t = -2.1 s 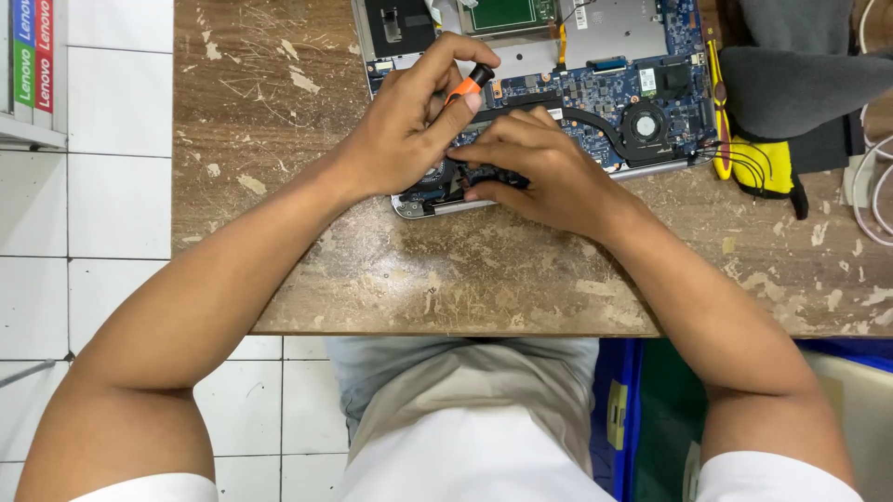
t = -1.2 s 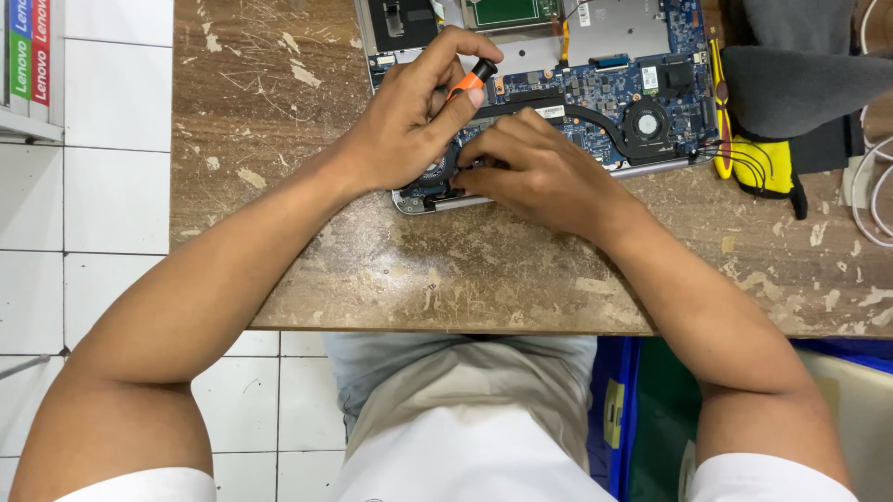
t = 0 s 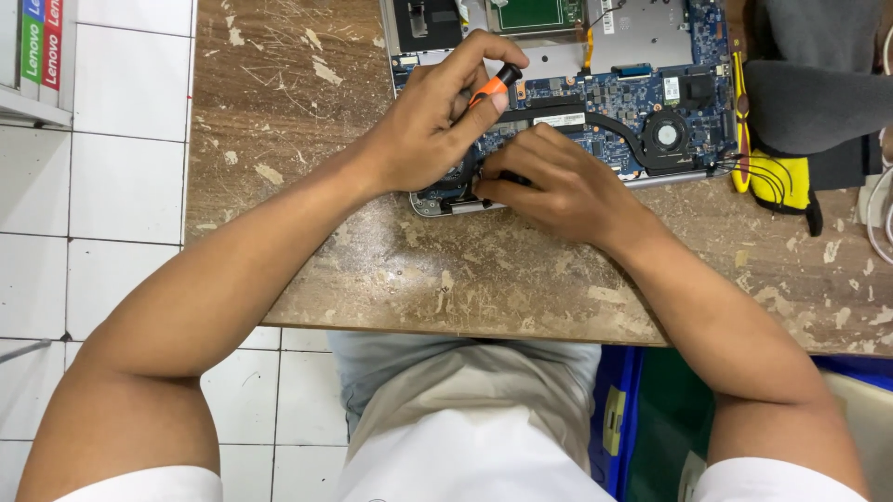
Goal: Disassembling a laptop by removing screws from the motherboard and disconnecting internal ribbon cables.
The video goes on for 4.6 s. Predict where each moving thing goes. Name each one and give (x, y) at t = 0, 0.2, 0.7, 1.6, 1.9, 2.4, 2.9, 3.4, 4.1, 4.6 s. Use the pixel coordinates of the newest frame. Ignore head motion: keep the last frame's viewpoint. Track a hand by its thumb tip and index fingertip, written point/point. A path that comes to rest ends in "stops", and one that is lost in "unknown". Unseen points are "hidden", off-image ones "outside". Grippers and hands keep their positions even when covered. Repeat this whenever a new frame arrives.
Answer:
orange and black screwdriver: (474, 109) (476, 109) (475, 107) (439, 109) (440, 111) stops
left hand: (509, 97)/(521, 68) (508, 99)/(522, 69) (509, 98)/(522, 69) (472, 138)/(481, 84) (471, 143)/(459, 113) (471, 142)/(462, 111) (468, 139)/(461, 114) (467, 135)/(464, 109) (471, 137)/(463, 110) (469, 133)/(455, 116)
right hand: (487, 177)/(483, 189) (482, 186)/(483, 191) (486, 186)/(489, 195) (497, 170)/(490, 162) (501, 167)/(490, 165) (503, 157)/(502, 172) (485, 158)/(491, 157) (483, 159)/(494, 159) (486, 178)/(493, 171) (486, 175)/(486, 171)

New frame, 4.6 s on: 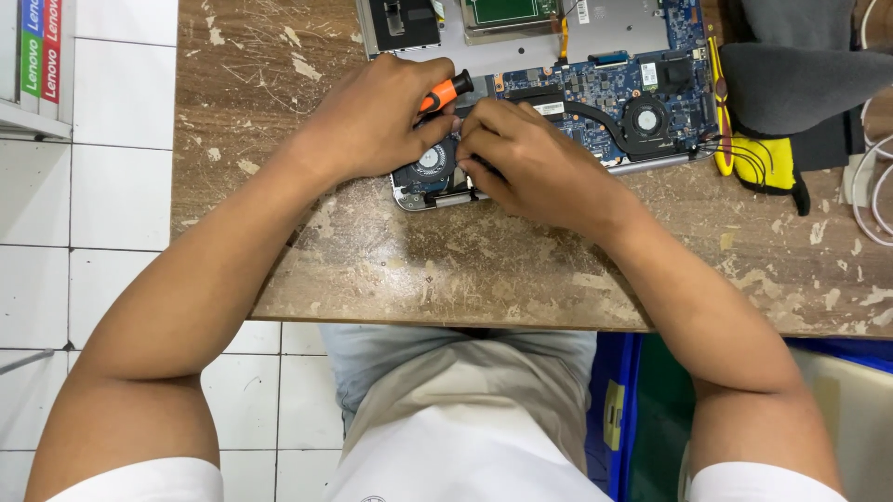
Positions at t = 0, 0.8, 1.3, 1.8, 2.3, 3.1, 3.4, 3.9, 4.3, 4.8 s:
orange and black screwdriver: (419, 107) (419, 108) (420, 109) (422, 108) (421, 111) (383, 98) (331, 135) (343, 172) stops
left hand: (448, 123)/(434, 106) (448, 125)/(433, 109) (453, 124)/(434, 106) (450, 124)/(434, 106) (452, 127)/(439, 104) (418, 105)/(427, 66) (353, 142)/(354, 87) (438, 183)/(421, 150) (462, 182)/(447, 179) (468, 184)/(455, 179)
right hand: (464, 163)/(464, 159) (478, 175)/(482, 169) (477, 193)/(474, 186) (453, 181)/(437, 174) (455, 190)/(430, 180) (453, 184)/(445, 155) (459, 184)/(452, 142) (469, 173)/(461, 145) stops

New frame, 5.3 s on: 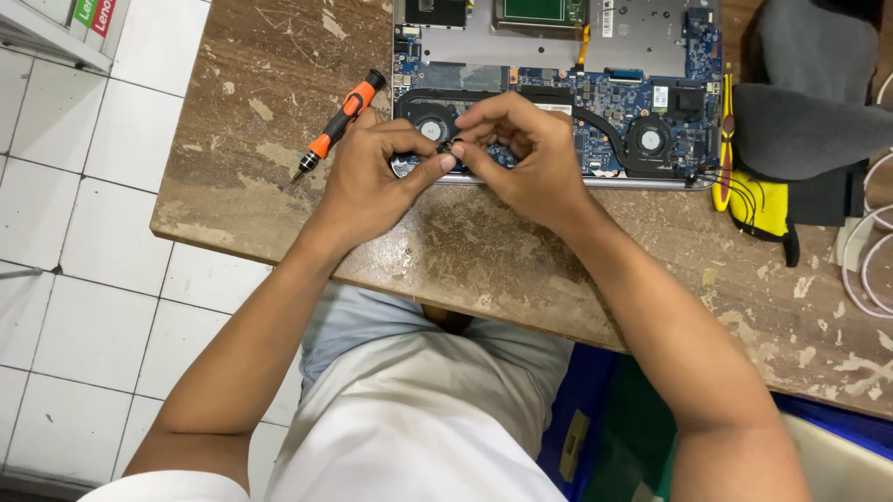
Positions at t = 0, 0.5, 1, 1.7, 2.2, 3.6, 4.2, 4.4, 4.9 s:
left hand: (458, 163)/(449, 163) (449, 160)/(445, 168) (440, 158)/(435, 151) (443, 160)/(440, 151) (445, 164)/(441, 155) (437, 149)/(429, 131) (436, 147)/(431, 136) stops
right hand: (454, 151)/(461, 123) (454, 151)/(450, 132) (461, 151)/(457, 134) (457, 152)/(453, 141) (458, 150)/(456, 141) (449, 153)/(447, 122) (453, 157)/(447, 153) stops

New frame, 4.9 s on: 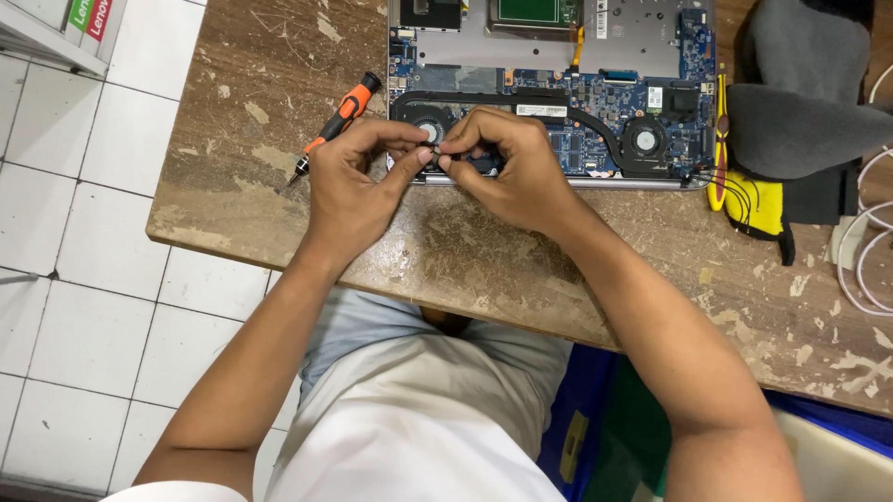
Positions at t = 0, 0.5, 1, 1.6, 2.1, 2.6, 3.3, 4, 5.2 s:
left hand: (435, 151)/(429, 136) (434, 151)/(429, 132) (428, 155)/(405, 108) (439, 159)/(403, 109) (443, 164)/(408, 114) (441, 169)/(391, 103) (427, 157)/(402, 115) (431, 159)/(414, 121) (436, 157)/(412, 104)
right hand: (448, 162)/(445, 155) (450, 157)/(449, 149) (452, 148)/(446, 144) (444, 153)/(439, 143) (439, 149)/(432, 143) (437, 156)/(430, 147) (441, 152)/(424, 141) (427, 154)/(440, 152) (447, 149)/(444, 143)

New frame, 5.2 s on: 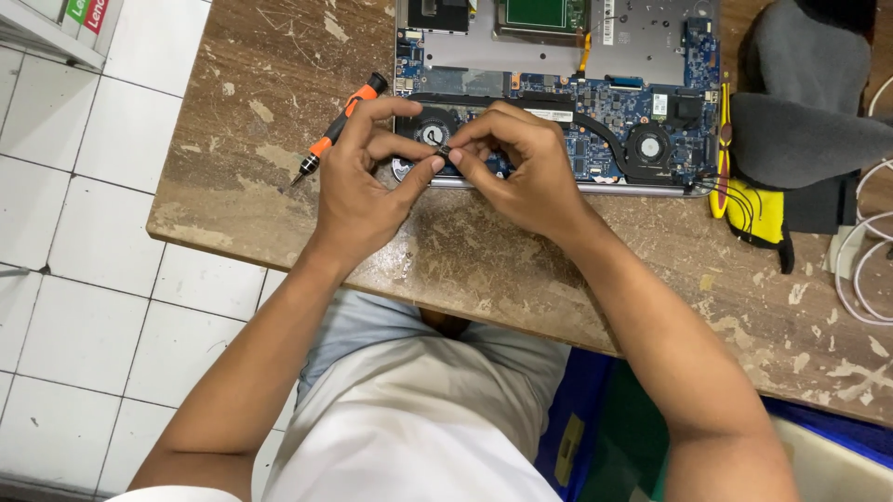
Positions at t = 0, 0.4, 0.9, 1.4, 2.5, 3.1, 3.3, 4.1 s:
yellow toothbrush: (724, 149) (724, 149) (724, 149) (724, 149) (724, 149) (724, 149) (724, 149) (734, 78)
small black cable with metal connector: (442, 149) (441, 150) (441, 151) (443, 150) (430, 136) (419, 106) (429, 101) (447, 114)
left hand: (443, 160)/(420, 107) (446, 161)/(409, 103) (445, 161)/(408, 104) (444, 158)/(413, 105) (431, 141)/(387, 100) (424, 118)/(386, 75) (435, 114)/(400, 69) (438, 121)/(445, 96)
right hand: (453, 152)/(451, 146) (449, 158)/(446, 144) (453, 153)/(441, 144) (450, 159)/(443, 145) (434, 145)/(434, 143) (425, 111)/(417, 105) (436, 102)/(429, 100) (750, 39)/(741, 38)

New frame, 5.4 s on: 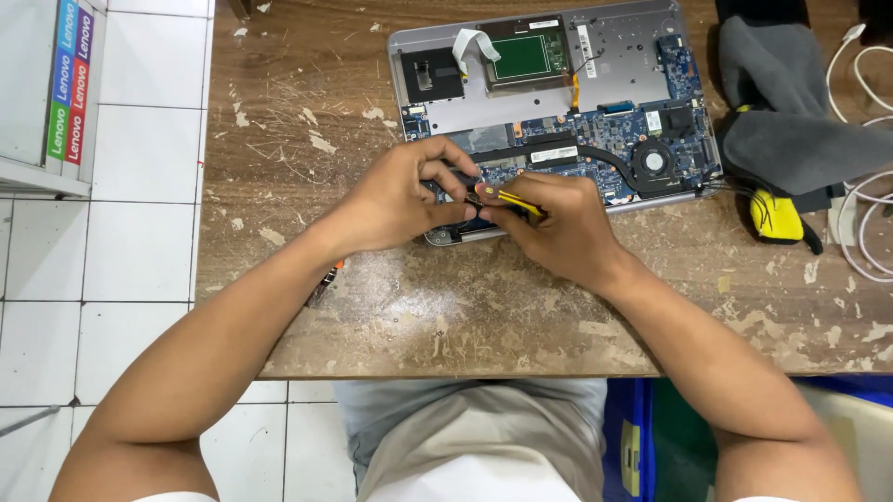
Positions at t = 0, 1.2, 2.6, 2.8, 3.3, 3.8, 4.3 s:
yellow toothbrush: (536, 209) (536, 201) (541, 204) (542, 203) (541, 205) (550, 195) (537, 244)
left hand: (469, 215)/(476, 178) (480, 218)/(488, 214) (480, 220)/(485, 215) (476, 218)/(481, 213) (478, 220)/(482, 217) (486, 215)/(474, 218) (475, 215)/(474, 216)
right hand: (482, 208)/(487, 206) (492, 208)/(490, 204) (492, 211)/(490, 207) (493, 213)/(490, 206) (493, 216)/(491, 212) (521, 182)/(524, 207) (497, 224)/(500, 221)

